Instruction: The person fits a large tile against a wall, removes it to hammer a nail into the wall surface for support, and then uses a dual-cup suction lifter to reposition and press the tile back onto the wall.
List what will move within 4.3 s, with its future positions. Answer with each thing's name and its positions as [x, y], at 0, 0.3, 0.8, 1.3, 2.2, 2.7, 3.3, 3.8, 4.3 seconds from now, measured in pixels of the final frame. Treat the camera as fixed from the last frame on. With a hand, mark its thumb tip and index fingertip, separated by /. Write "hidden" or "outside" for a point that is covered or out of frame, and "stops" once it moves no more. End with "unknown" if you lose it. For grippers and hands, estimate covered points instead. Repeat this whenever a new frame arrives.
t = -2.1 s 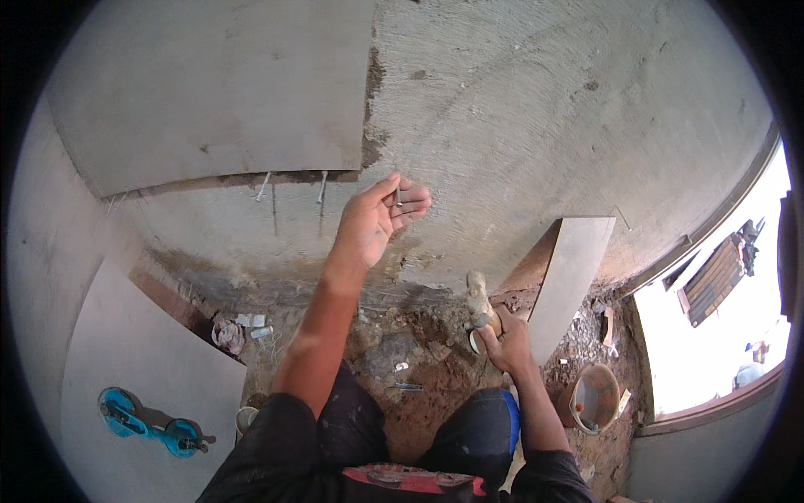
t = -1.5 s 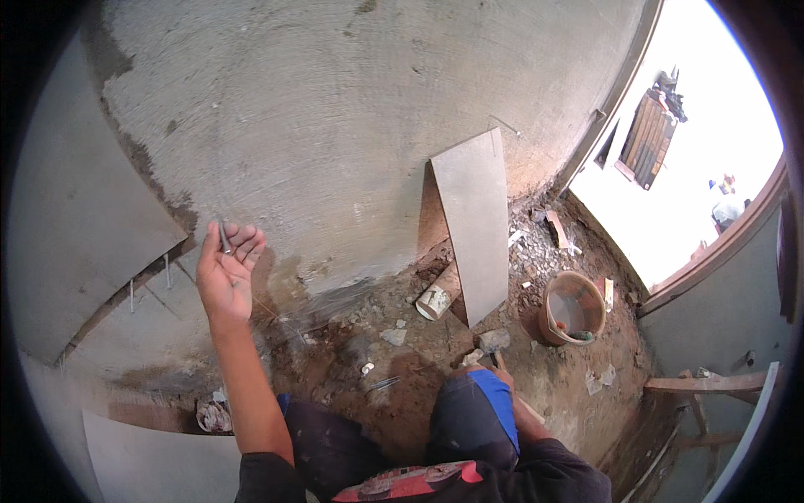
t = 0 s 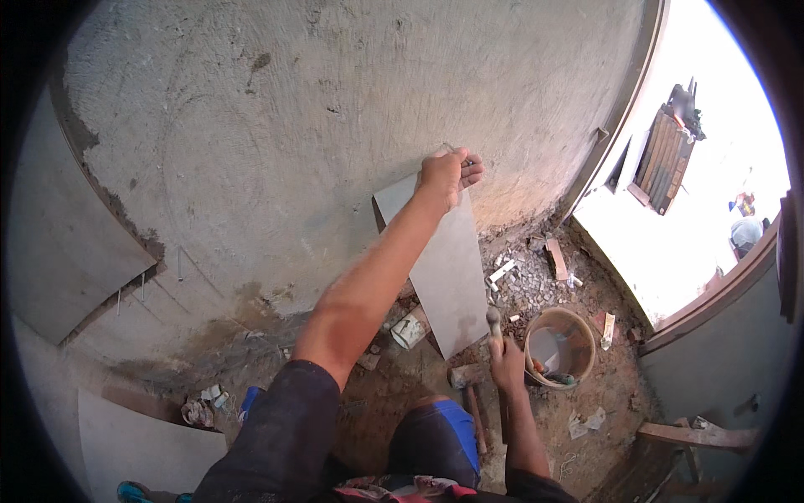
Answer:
wooden-handled metal hammer: [499, 352] [506, 406] [506, 420] [508, 429] stops
narrow cut tile piece: [446, 277] [446, 277] [446, 277] [446, 277] [457, 246] [516, 224] [507, 216] [501, 222] [501, 222]
large square gray tile: [144, 453] [144, 453] [144, 453] [144, 453] [144, 453] [144, 453] [144, 453] [144, 453] [156, 500]
long steel nail: [457, 152] [459, 155] [458, 154] [458, 152] [502, 208] [526, 203] [545, 199] hidden hidden
left hand: [462, 150]/[470, 155] [464, 149]/[469, 153] [469, 151]/[474, 156] [410, 220]/[411, 223] [437, 247]/[430, 246] [512, 205]/[500, 208] [498, 203]/[488, 196] [331, 317]/[328, 308] [166, 494]/outside
right hand: [492, 341]/[499, 346] [499, 398]/[510, 402] [502, 415]/[514, 414] [471, 162]/[470, 168] [503, 216]/[494, 227] [547, 220]/[545, 217] [542, 208]/[543, 201] [542, 210]/[550, 207] [428, 218]/[425, 205]

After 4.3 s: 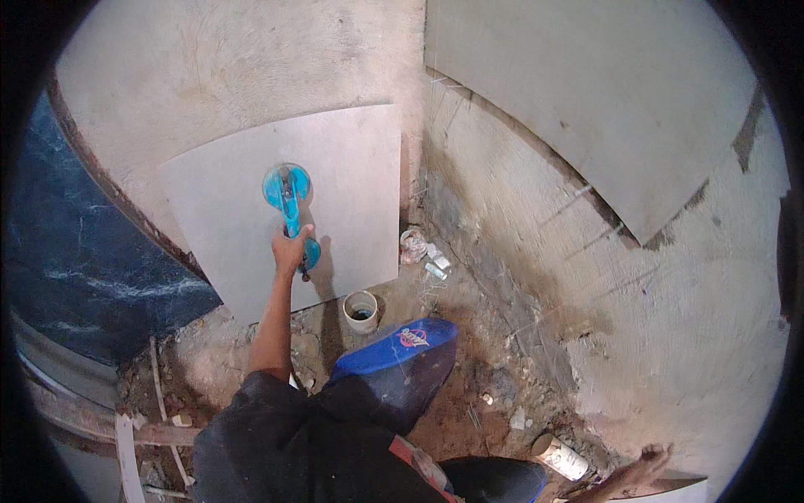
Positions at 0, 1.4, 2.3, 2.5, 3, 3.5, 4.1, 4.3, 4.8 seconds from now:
large square gray tile: [291, 211] [319, 148] [755, 346] [758, 339] hidden hidden hidden hidden hidden
teal dual-cup suction lifter: [293, 220] [257, 199] [249, 51] hidden hidden hidden hidden hidden hidden
left hand: [307, 226]/[293, 227] [270, 200]/[268, 214] unknown
right hand: [663, 452]/[670, 443] [474, 231]/[470, 228] unknown

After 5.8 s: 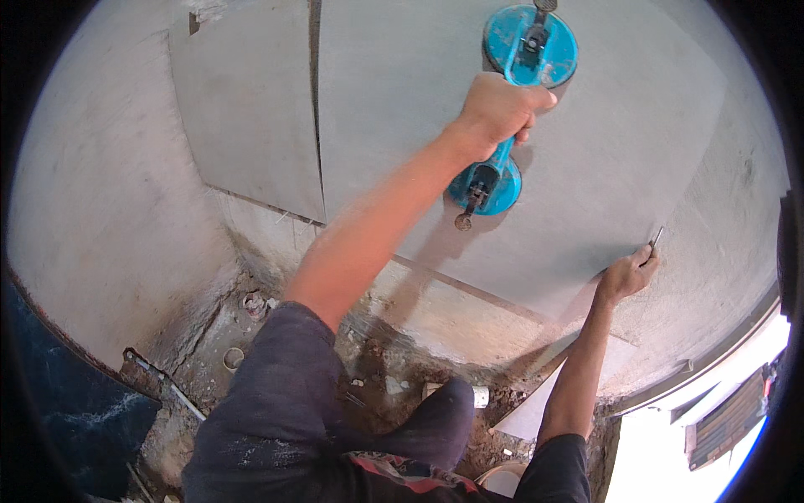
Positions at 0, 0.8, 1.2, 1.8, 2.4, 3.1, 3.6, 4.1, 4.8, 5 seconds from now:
large square gray tile: [502, 132] [484, 109] [474, 110] [473, 99] [462, 112] [456, 125] [424, 124] [426, 115] [440, 105] [439, 106]
teal dual-cup suction lifter: [509, 119] [518, 114] [523, 117] [523, 117] [516, 120] [523, 126] stops
long steel nail: [657, 238] [577, 68] [596, 128] [565, 147] [564, 140] stops
left hand: [551, 101]/[530, 117] [553, 108]/[545, 120] [558, 109]/[546, 124] [562, 109]/[544, 125] [544, 123]/[528, 124] [277, 78]/[271, 79] [304, 4]/outside outside outside outside
right hand: [648, 248]/[647, 244] [551, 69]/[552, 99] [581, 125]/[553, 125] [523, 130]/[535, 138] [502, 124]/[530, 145] [505, 123]/[536, 139] [506, 120]/[534, 139] [507, 121]/[534, 137] stops

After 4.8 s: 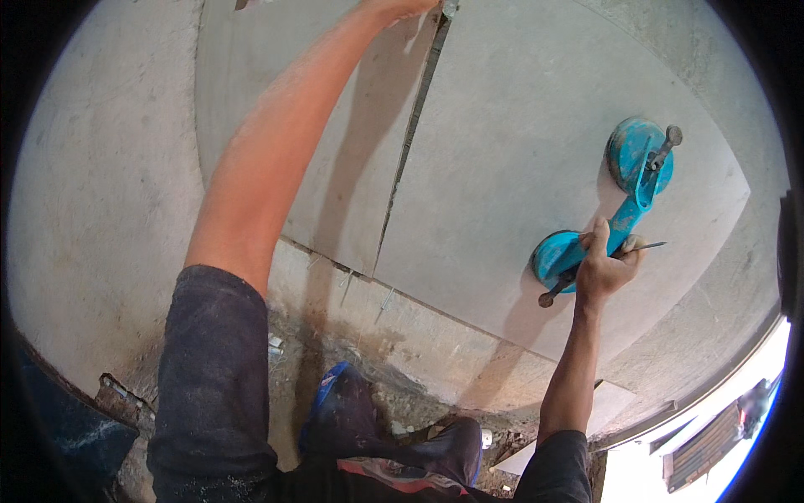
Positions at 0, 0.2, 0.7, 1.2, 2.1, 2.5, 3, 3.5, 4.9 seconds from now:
large square gray tile: [553, 189] [553, 189] [558, 190] [556, 190] [549, 192] [547, 200] [543, 203] [543, 198] [588, 185]

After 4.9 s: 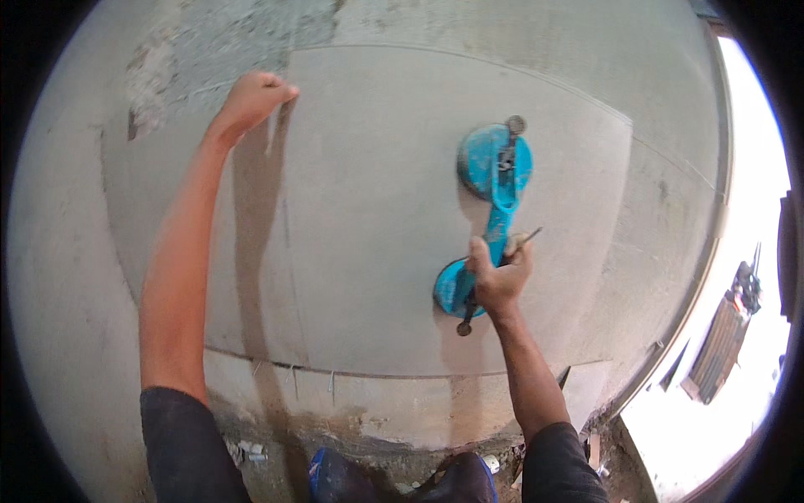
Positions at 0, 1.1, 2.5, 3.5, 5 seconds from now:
long steel nail: [530, 236] [510, 234] [562, 369] stops
left hand: [295, 90]/[288, 94] [513, 224]/[493, 238] [507, 211]/[503, 215] stops
right hand: [477, 242]/[503, 250] [470, 242]/[496, 245] [546, 350]/[548, 362] stops

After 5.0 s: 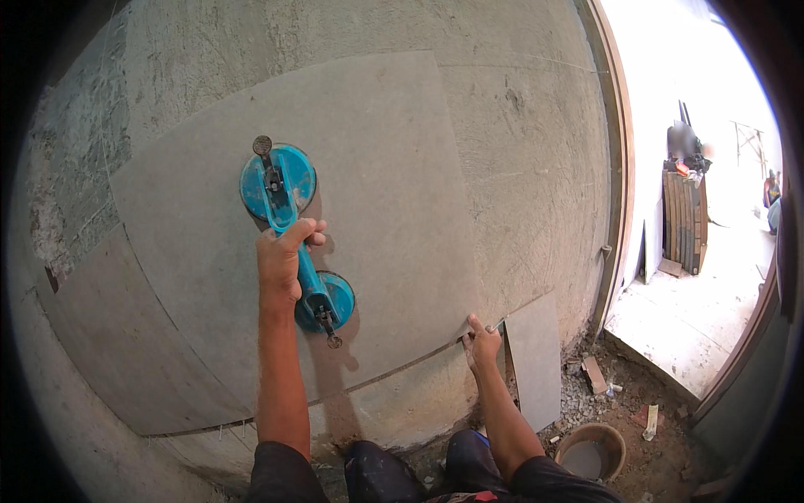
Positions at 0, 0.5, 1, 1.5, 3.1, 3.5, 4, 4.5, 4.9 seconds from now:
large square gray tile: [299, 229] [300, 231] [299, 231] [300, 230] [343, 247] [344, 256] [348, 255] [344, 262] [344, 262]
long steel nail: [498, 324] [497, 323] [497, 323] [496, 324] [478, 336] [472, 337] [458, 344] [443, 351] [474, 335]
left hand: [310, 222]/[314, 225] [310, 222]/[314, 225] [312, 222]/[315, 226] [311, 221]/[315, 226] [308, 215]/[297, 213] [303, 214]/[294, 217] stops
right hand: [471, 319]/[482, 323] [471, 319]/[482, 323] [471, 319]/[484, 325] [471, 318]/[483, 324] [476, 341]/[474, 349] [470, 341]/[470, 344] [464, 345]/[463, 350] [443, 357]/[443, 362] [473, 339]/[473, 344]

